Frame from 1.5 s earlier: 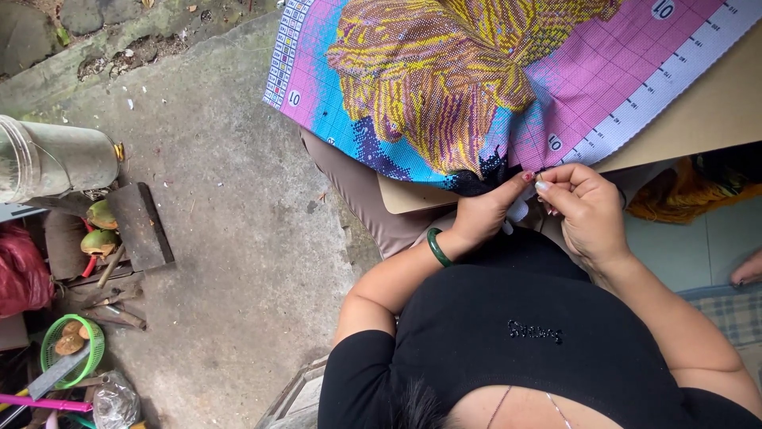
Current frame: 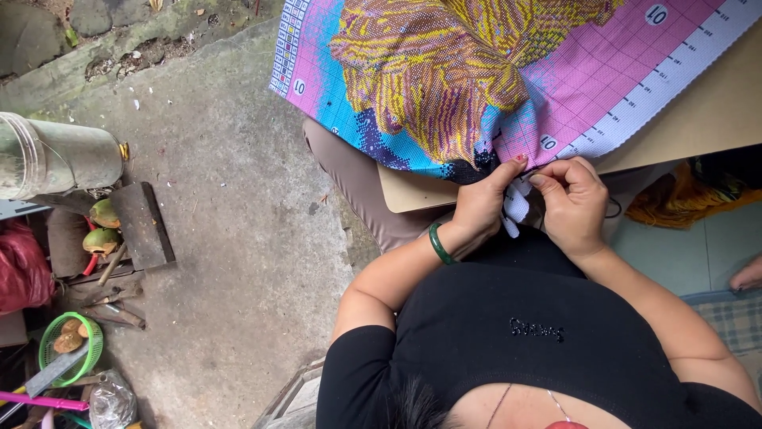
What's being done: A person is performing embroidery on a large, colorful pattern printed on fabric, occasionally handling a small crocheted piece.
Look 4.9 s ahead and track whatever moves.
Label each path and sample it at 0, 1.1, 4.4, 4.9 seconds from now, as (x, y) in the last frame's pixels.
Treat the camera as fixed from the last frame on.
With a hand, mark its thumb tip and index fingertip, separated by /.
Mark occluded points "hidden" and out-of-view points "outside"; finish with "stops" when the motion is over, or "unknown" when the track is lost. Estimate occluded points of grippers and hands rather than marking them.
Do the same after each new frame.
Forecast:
colorful printed embroidery fabric: (482, 62) (486, 73) (475, 78) (477, 80)
left hand: (531, 159)/(515, 151) (528, 192)/(530, 193) (521, 174)/(510, 180) (521, 176)/(513, 185)
right hand: (528, 173)/(536, 177) (549, 179)/(545, 176) unknown

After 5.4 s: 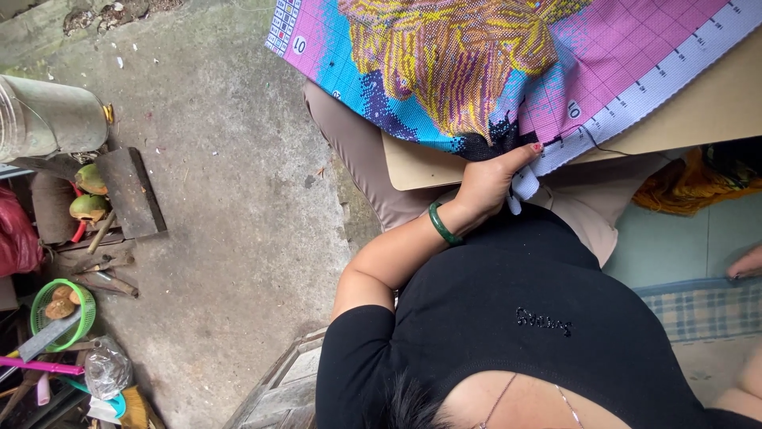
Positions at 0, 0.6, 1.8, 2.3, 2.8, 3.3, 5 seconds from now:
needle with black thread: hidden (564, 159) (549, 154) (550, 154) (547, 152) (547, 153) hidden
left hand: (536, 148)/(536, 158) (527, 148)/(535, 148) (535, 150)/(539, 145) (536, 151)/(541, 147) (534, 138)/(540, 141) (536, 139)/(540, 141) (555, 156)/(537, 148)
right hand: (730, 273)/(709, 170) (583, 167)/(575, 161) (561, 163)/(556, 151) (563, 161)/(557, 151) (556, 158)/(558, 155) (556, 158)/(559, 157) (711, 196)/(712, 180)

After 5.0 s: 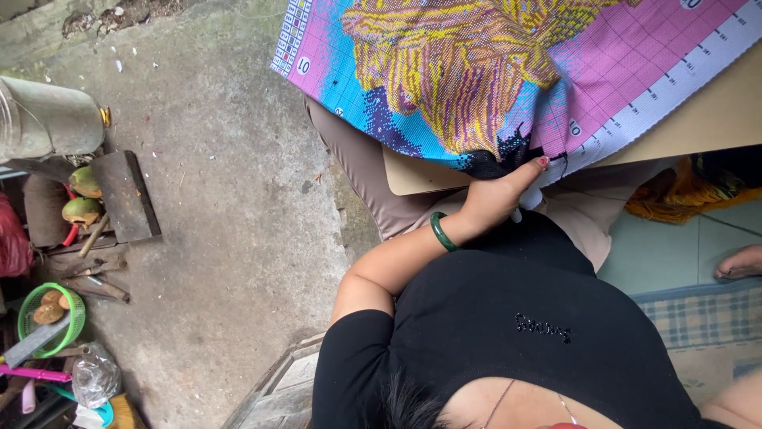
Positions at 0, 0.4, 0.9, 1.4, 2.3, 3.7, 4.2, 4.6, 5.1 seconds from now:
colorful printed embroidery fabric: (502, 57) (504, 61) (504, 62) (503, 63) (499, 60) (511, 51) (512, 51) (513, 34) (520, 40)
needle with black thread: hidden (551, 168) (551, 167) (551, 166) (543, 164) hidden hidden hidden (547, 216)
left hand: (555, 164)/(537, 155) (536, 164)/(540, 160) (536, 162)/(540, 159) (540, 162)/(543, 164) (535, 150)/(540, 161) (543, 170)/(529, 162) (534, 170)/(526, 177) (524, 165)/(525, 166) (532, 170)/(524, 168)
right hand: (708, 205)/(709, 190) (564, 180)/(557, 169) (563, 176)/(558, 167) (561, 174)/(557, 170) (554, 165)/(556, 167) unknown

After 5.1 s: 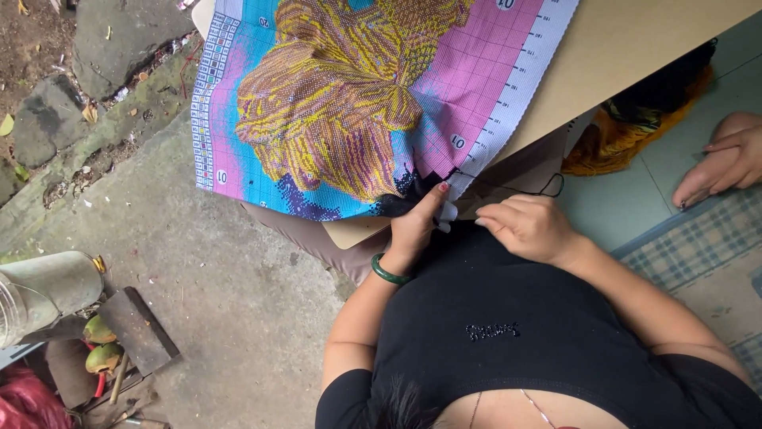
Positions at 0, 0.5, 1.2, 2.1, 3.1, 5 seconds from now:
colorful printed embroidery fabric: (383, 89) (372, 103) (375, 111) (376, 111) (370, 110) (378, 100)
needle with black thread: (474, 219) (469, 207) (449, 188) (449, 186) (443, 184) hidden
left hand: (443, 186)/(437, 186) (424, 175)/(429, 192) (433, 183)/(439, 179) (435, 185)/(440, 176) (444, 174)/(430, 168) (444, 187)/(433, 180)
right hand: (484, 215)/(483, 215) (484, 210)/(474, 200) (460, 194)/(453, 187) (462, 189)/(455, 184) (444, 178)/(448, 182) unknown

